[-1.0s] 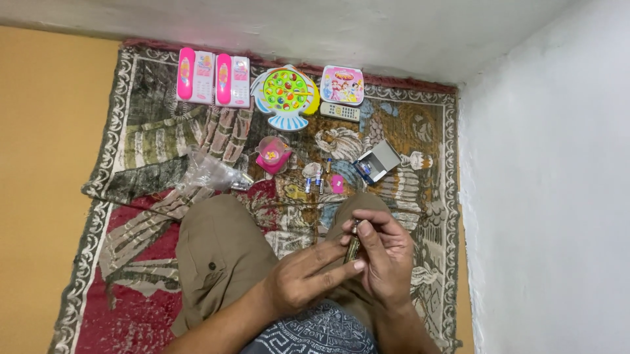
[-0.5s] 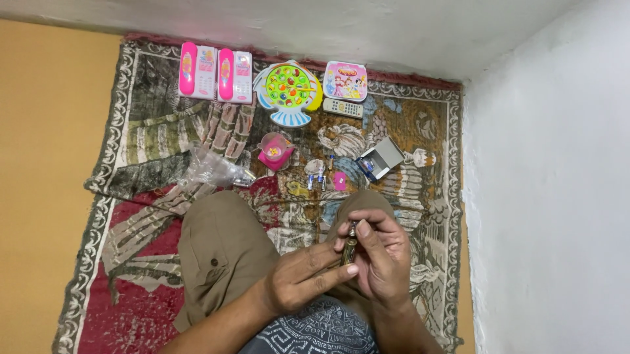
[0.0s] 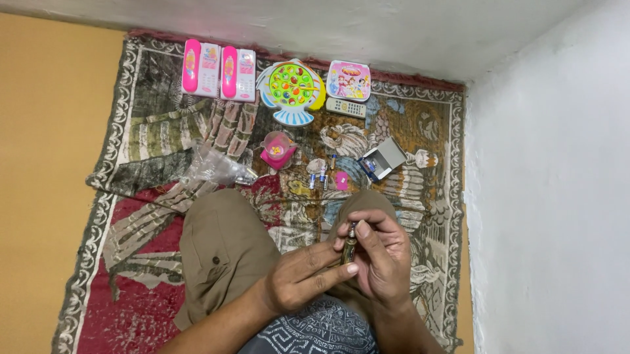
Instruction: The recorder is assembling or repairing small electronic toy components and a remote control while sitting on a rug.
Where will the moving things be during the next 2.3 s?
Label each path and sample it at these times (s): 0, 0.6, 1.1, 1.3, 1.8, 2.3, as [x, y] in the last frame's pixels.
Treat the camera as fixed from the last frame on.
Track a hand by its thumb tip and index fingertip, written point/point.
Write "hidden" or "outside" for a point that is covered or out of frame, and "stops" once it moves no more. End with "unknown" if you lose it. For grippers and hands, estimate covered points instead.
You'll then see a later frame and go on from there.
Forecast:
small yellowish-handled screwdriver: [349, 248] [349, 247] [349, 246] [349, 246] [349, 243] [315, 211]
left hand: [338, 274]/[351, 263] [339, 272]/[351, 262] [340, 272]/[351, 261] [339, 271]/[352, 261] [340, 270]/[352, 258] [313, 233]/[319, 220]
right hand: [364, 227]/[355, 218] [364, 226]/[355, 218] [363, 226]/[355, 218] [363, 226]/[355, 218] [363, 224]/[354, 216] [380, 206]/[380, 203]

